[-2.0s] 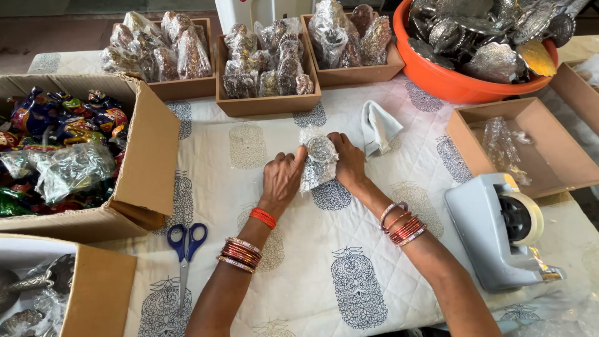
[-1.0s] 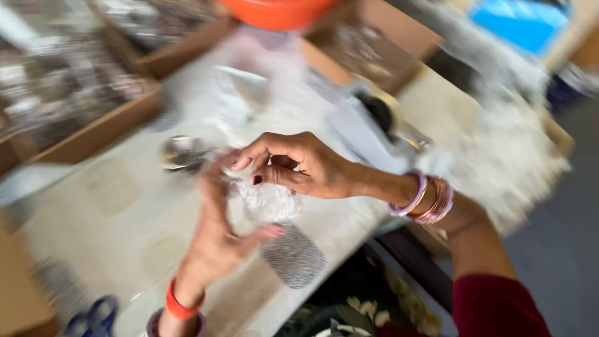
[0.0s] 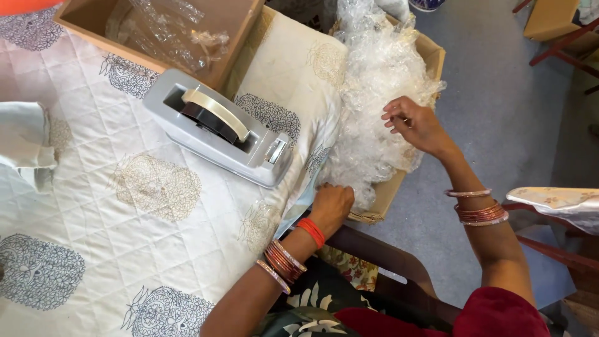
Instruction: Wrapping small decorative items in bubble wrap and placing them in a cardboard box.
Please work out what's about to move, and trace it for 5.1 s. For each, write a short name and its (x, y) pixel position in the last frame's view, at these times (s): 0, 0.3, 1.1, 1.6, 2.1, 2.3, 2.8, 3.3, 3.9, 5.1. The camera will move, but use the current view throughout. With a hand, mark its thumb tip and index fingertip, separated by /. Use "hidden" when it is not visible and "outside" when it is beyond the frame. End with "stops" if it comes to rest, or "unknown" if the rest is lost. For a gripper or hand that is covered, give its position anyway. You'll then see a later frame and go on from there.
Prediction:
larger sheet of clear bubble wrap: hidden hidden (382, 137) (377, 138) (356, 145) (357, 143) (307, 131) (121, 152) outside outside
left hand: (343, 199)/(342, 201) (313, 183)/(312, 179) (367, 176)/(345, 122) (377, 182)/(343, 127) (328, 148)/(333, 134) (333, 152)/(339, 137) (266, 145)/(270, 151) (133, 198)/(83, 175) outside outside
right hand: (390, 121)/(384, 113) (366, 184)/(358, 167) (390, 117)/(372, 122) (387, 110)/(360, 109) (393, 109)/(381, 93) (375, 131)/(374, 101) (360, 135)/(366, 135) (240, 170)/(247, 35) outside outside

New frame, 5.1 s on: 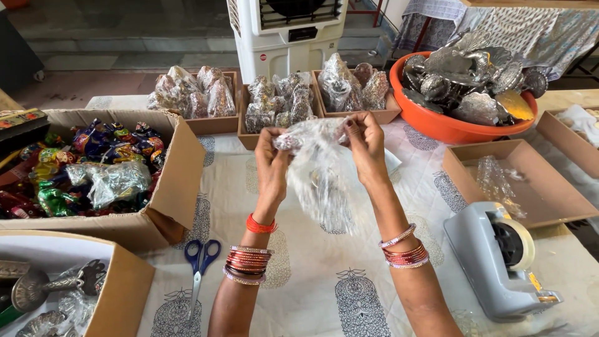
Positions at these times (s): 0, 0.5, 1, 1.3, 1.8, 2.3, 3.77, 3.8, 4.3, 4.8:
larger sheet of clear bubble wrap: (318, 164) (323, 142) (332, 141) (330, 135) (327, 154) (321, 137) (335, 145) (335, 145) (307, 141) (319, 153)
left hand: (288, 141)/(287, 135) (284, 136)/(278, 129) (301, 140)/(306, 138) (289, 136)/(290, 144) (285, 138)/(287, 138) (296, 145)/(297, 143) (295, 150)/(293, 143) (293, 148)/(293, 142) (253, 131)/(260, 140) (269, 143)/(275, 147)
right hand: (346, 126)/(346, 121) (366, 123)/(360, 124) (352, 130)/(361, 109) (364, 126)/(369, 116) (345, 147)/(371, 109) (344, 152)/(375, 113) (380, 124)/(383, 123) (381, 124)/(384, 122) (369, 120)/(373, 120) (371, 148)/(373, 149)

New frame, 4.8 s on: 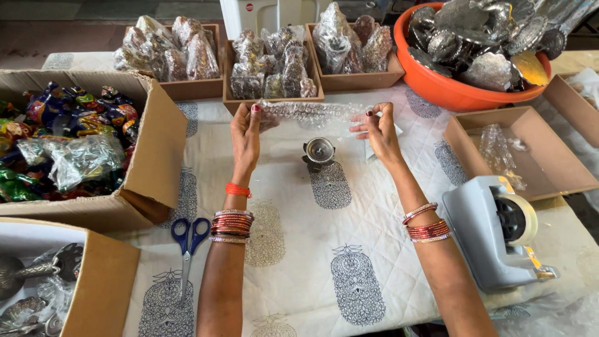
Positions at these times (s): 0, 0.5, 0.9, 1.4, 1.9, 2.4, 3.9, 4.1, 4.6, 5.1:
small silver metal lamp ornament: (319, 153) (319, 153) (319, 153) (319, 153) (319, 153) (324, 159) (313, 137) (309, 131) (305, 133) (284, 127)
larger sheet of clear bubble wrap: (314, 117) (319, 120) (316, 146) (321, 163) (321, 160) (325, 163) (313, 135) (308, 132) (304, 133) (289, 126)
left hand: (257, 106)/(264, 111) (267, 117)/(270, 119) (267, 149)/(264, 157) (286, 195)/(288, 187) (320, 171)/(318, 126) (325, 187)/(317, 124) (317, 157)/(304, 123) (294, 132)/(303, 122) (282, 123)/(300, 114) (263, 111)/(286, 106)
right hand: (370, 112)/(372, 113) (373, 120)/(379, 121) (375, 141)/(376, 137) (357, 147)/(362, 148) (333, 158)/(340, 137) (344, 179)/(338, 152) (330, 163)/(327, 119) (337, 147)/(334, 109) (331, 183)/(323, 139) (314, 159)/(306, 156)

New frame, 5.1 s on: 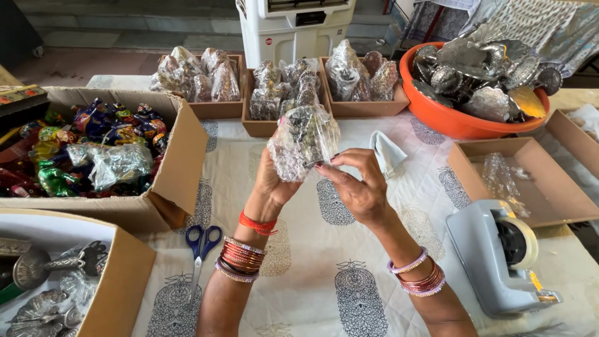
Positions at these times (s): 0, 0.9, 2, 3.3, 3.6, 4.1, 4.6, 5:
small silver metal lamp ornament: (301, 139) (316, 140) (341, 114) (332, 122) (339, 123) (336, 122) stops
larger sheet of clear bubble wrap: (303, 141) (315, 144) (341, 117) (331, 126) stops
left hand: (281, 128)/(301, 124) (302, 131)/(322, 129) (341, 162)/(344, 151) (325, 156)/(317, 151) (330, 162)/(323, 154) (327, 155)/(316, 152) (323, 153)/(313, 144) (334, 170)/(335, 145)
right hand: (325, 171)/(318, 167) (336, 167)/(315, 156) (350, 141)/(356, 134) (351, 150)/(381, 108) (349, 149)/(351, 134) (334, 158)/(334, 147) (327, 167)/(327, 155) (339, 152)/(343, 147)

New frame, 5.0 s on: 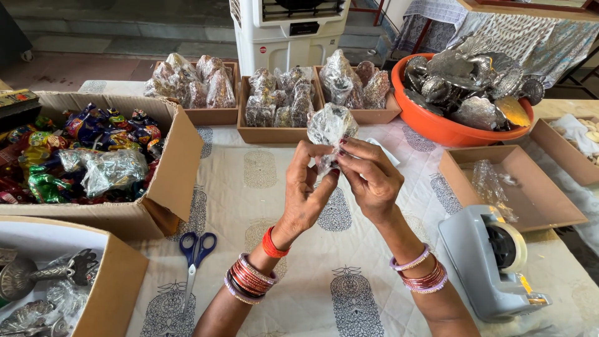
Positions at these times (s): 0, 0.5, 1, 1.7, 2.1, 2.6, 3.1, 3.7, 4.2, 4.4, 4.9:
small silver metal lamp ornament: (332, 128) (337, 130) (336, 124) (342, 123) (343, 116) (326, 115) (319, 115) (302, 115) (309, 118) (298, 117) (308, 119)
larger sheet of clear bubble wrap: (331, 133) (337, 133) (336, 127) (342, 127) (342, 119) (326, 119) (318, 118) (302, 119) (309, 122) (298, 120) (307, 121)
left hand: (331, 176)/(332, 152) (333, 185)/(341, 169) (316, 152)/(309, 144) (328, 165)/(322, 148) (324, 161)/(325, 131) (308, 149)/(300, 129) (291, 140)/(284, 131) (301, 152)/(291, 140) (305, 154)/(293, 141) (292, 148)/(286, 143) (296, 148)/(290, 144)
right hand: (337, 159)/(340, 154) (344, 162)/(350, 162) (328, 167)/(329, 170) (338, 170)/(338, 175) (337, 168)/(328, 163) (347, 175)/(352, 156) (336, 160)/(364, 128) (305, 167)/(320, 138) (318, 153)/(322, 142) (316, 162)/(321, 156) (304, 170)/(299, 164)

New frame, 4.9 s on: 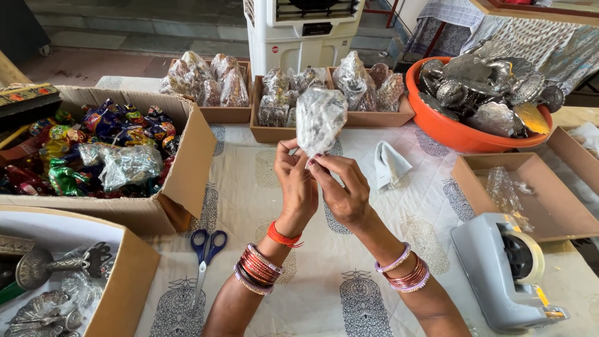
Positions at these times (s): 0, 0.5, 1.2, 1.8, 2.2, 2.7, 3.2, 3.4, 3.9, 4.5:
small silver metal lamp ornament: (321, 117) (323, 115) (338, 118) (343, 125) (356, 116) (342, 127) (322, 129) (321, 130) (320, 134) (312, 134)
larger sheet of clear bubble wrap: (320, 120) (323, 116) (341, 120) (349, 128) (359, 123) (344, 130) (325, 132) (322, 133) (323, 137) (318, 139)
left hand: (308, 146)/(302, 142) (311, 146)/(303, 147) (335, 158)/(320, 160) (353, 176)/(342, 169) (350, 168)/(335, 154) (338, 158)/(345, 146) (327, 156)/(329, 156) (326, 156)/(318, 164) (328, 159)/(333, 152) (322, 160)/(325, 153)
right hand: (316, 167)/(311, 161) (329, 162)/(326, 153) (353, 153)/(385, 134) (358, 160)/(368, 152) (351, 157)/(367, 154) (355, 157)/(354, 157) (359, 183)/(347, 168) (369, 168)/(374, 153) (354, 171)/(364, 166) (336, 192)/(346, 187)

